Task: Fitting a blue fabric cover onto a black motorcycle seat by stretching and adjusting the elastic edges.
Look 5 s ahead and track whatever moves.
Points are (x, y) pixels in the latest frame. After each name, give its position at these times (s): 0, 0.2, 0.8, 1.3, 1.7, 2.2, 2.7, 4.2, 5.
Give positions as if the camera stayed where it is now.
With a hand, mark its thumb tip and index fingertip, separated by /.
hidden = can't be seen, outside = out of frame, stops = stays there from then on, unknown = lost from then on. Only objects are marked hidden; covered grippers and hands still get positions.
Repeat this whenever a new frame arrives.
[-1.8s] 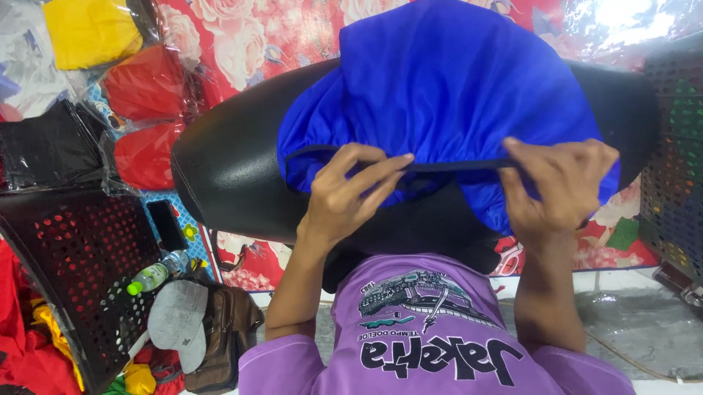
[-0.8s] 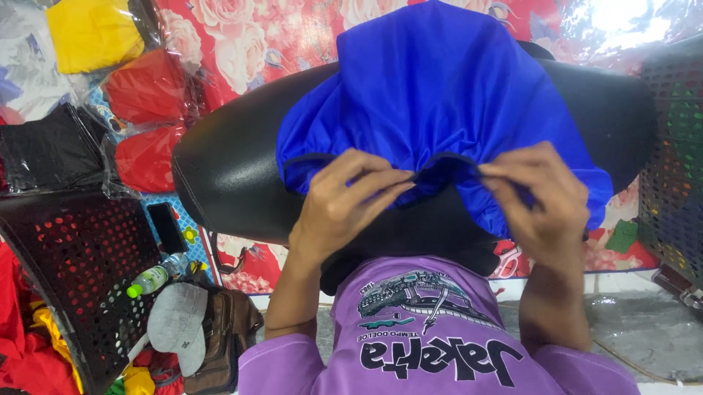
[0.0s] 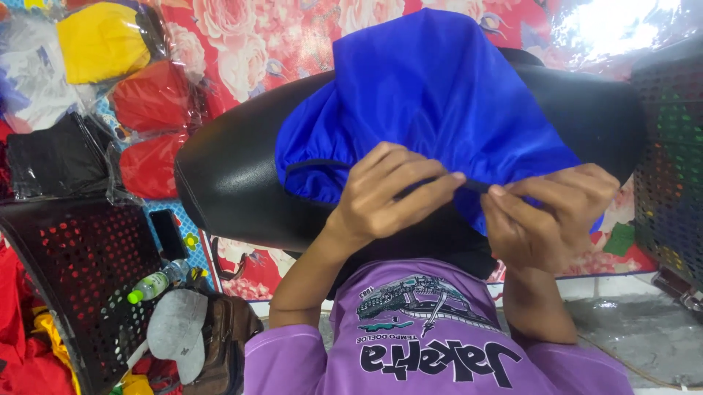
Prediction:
blue fabric seat cover: (428, 118) (428, 119) (430, 121) (426, 119) (415, 129) (416, 119) (425, 120) (434, 110) (424, 110)
left hand: (452, 182)/(455, 180) (422, 167)/(421, 169) (366, 147)/(370, 158) (385, 167)/(388, 162) (360, 154)/(362, 166) (389, 177)/(387, 172) (417, 192)/(407, 173) (374, 147)/(374, 162) (401, 162)/(397, 158)
right hand: (497, 176)/(496, 198) (559, 157)/(538, 188) (603, 145)/(582, 167) (472, 185)/(472, 178) (512, 160)/(513, 182) (463, 174)/(461, 167) (528, 172)/(524, 184) (565, 140)/(552, 161) (472, 166)/(477, 165)

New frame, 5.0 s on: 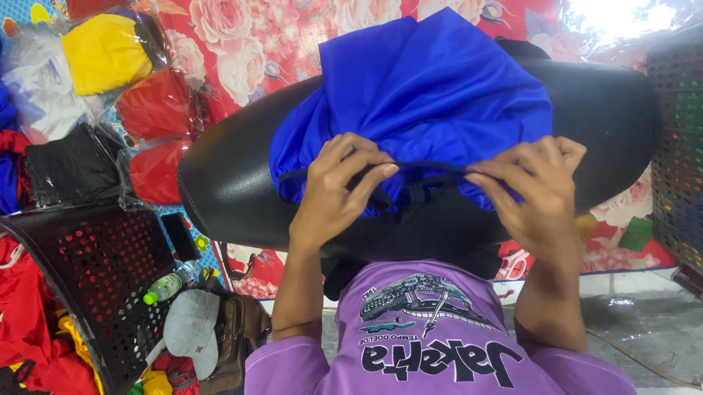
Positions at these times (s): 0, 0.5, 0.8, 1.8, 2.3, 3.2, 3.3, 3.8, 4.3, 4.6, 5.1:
blue fabric seat cover: (417, 113) (416, 117) (415, 110) (432, 113) (427, 108) (413, 118) (413, 116) (411, 110) (425, 111) stops
left hand: (394, 168)/(390, 164) (377, 152)/(373, 168) (402, 175)/(403, 164) (401, 154)/(402, 166) (349, 155)/(353, 167) (380, 175)/(372, 192) (372, 160)/(362, 183) (395, 178)/(398, 167) (416, 193)/(402, 199) (449, 176)/(454, 178) (386, 149)/(389, 163)
right hand: (471, 169)/(475, 168) (505, 153)/(504, 158) (465, 169)/(470, 165) (553, 149)/(539, 177) (588, 131)/(568, 159) (515, 181)/(515, 188) (526, 162)/(525, 175) (471, 185)/(484, 179) (552, 172)/(544, 194) (547, 169)/(540, 193) (530, 154)/(519, 170)

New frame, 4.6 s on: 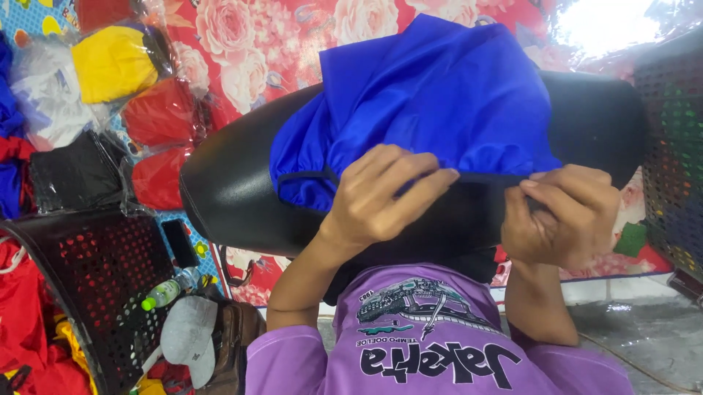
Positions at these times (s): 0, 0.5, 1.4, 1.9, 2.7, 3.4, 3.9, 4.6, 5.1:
blue fabric seat cover: (423, 110) (422, 111) (406, 112) (397, 129) (404, 117) (411, 112) (401, 114) (416, 146) (435, 142)
left hand: (442, 172)/(447, 174) (382, 149)/(386, 162) (386, 169)/(379, 165) (364, 173)/(350, 191) (354, 192)/(353, 197) (405, 174)/(409, 173) (324, 154)/(317, 174) (304, 169)/(294, 185) (327, 173)/(324, 183)
right hand: (537, 169)/(530, 190) (520, 153)/(510, 169) (490, 151)/(500, 151) (512, 181)/(511, 183) (520, 167)/(508, 186) (501, 172)/(493, 193) (518, 136)/(509, 151) (482, 148)/(478, 165) (534, 136)/(527, 155)

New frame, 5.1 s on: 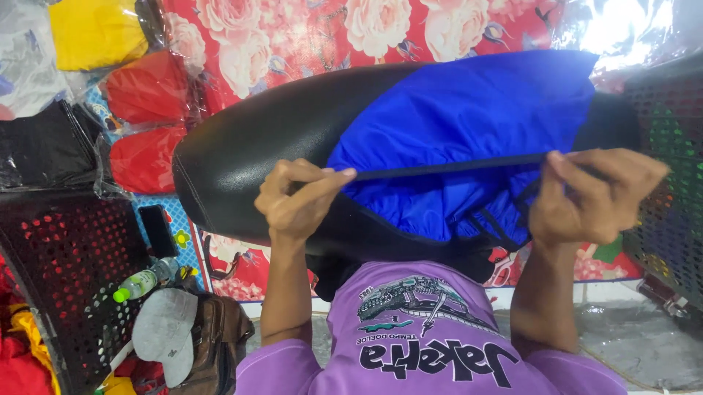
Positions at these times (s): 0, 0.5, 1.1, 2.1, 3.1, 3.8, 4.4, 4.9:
blue fabric seat cover: (464, 140) (467, 136) (464, 138) (464, 126) (456, 132) (451, 134) (452, 125) (453, 124)
left hand: (345, 165)/(346, 174) (362, 167)/(357, 158) (359, 148)/(347, 173) (410, 165)/(408, 166) (317, 151)/(321, 165) (358, 157)/(351, 174) (375, 164)/(376, 156) (340, 150)/(342, 131)
right hand: (560, 141)/(552, 159) (532, 145)/(535, 159) (506, 142)/(516, 169) (467, 166)/(462, 181) (560, 152)/(547, 173) (505, 171)/(509, 187) (483, 171)/(484, 165) (513, 150)/(510, 154)

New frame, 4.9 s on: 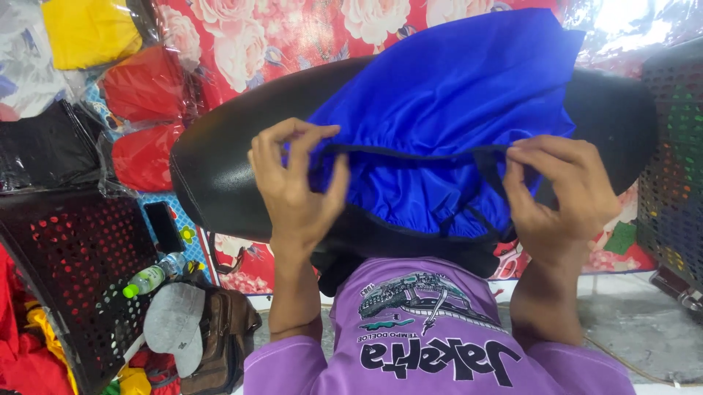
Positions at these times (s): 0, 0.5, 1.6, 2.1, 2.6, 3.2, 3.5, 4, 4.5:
blue fabric seat cover: (450, 121) (446, 115) (438, 115) (443, 118) (436, 122) (423, 117) (425, 117) (425, 121) (416, 116)
left hand: (332, 150)/(333, 132) (482, 160)/(474, 144) (417, 154)/(439, 153) (366, 171)/(377, 179) (343, 168)/(349, 177) (402, 174)/(396, 162) (380, 159)/(373, 162) (350, 121)/(336, 150) (382, 160)/(390, 161)
right hand: (516, 146)/(513, 152) (509, 141)/(516, 148) (488, 158)/(490, 157) (566, 154)/(553, 177) (583, 137)/(569, 158) (516, 158)/(524, 148) (512, 157)/(517, 157) (554, 118)/(547, 130) (505, 160)/(512, 157)

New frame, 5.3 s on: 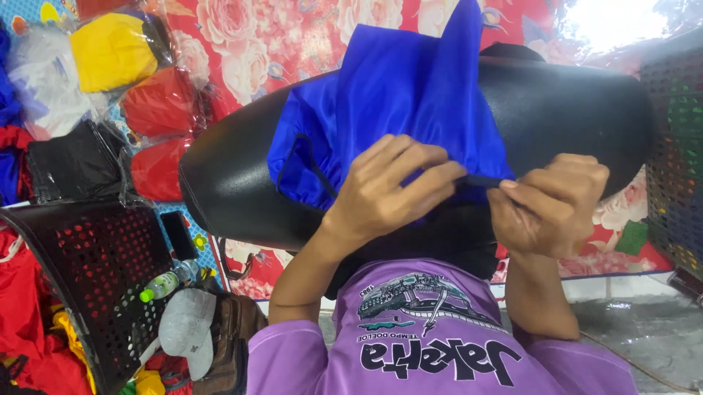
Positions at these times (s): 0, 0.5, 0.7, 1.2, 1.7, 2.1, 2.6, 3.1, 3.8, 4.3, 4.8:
blue fabric seat cover: (393, 112) (400, 120) (405, 123) (397, 119) (400, 126) (397, 122) (406, 121) (399, 116) (408, 117) (409, 112) (415, 119)
left hand: (463, 179)/(455, 166) (395, 161)/(393, 166) (368, 157)/(368, 166) (401, 161)/(399, 147) (363, 135)/(363, 145) (394, 156)/(391, 148) (394, 184)/(395, 186) (395, 151)/(421, 147) (422, 140)/(424, 120) (444, 141)/(447, 143) (389, 135)/(393, 143)
right hand: (502, 168)/(509, 189) (538, 150)/(531, 169) (573, 152)/(569, 166) (533, 146)/(532, 137) (557, 128)/(545, 140) (521, 154)/(519, 151) (555, 150)/(547, 170) (531, 148)/(528, 177) (519, 145)/(516, 169) (542, 142)/(534, 159) (576, 141)/(567, 155)

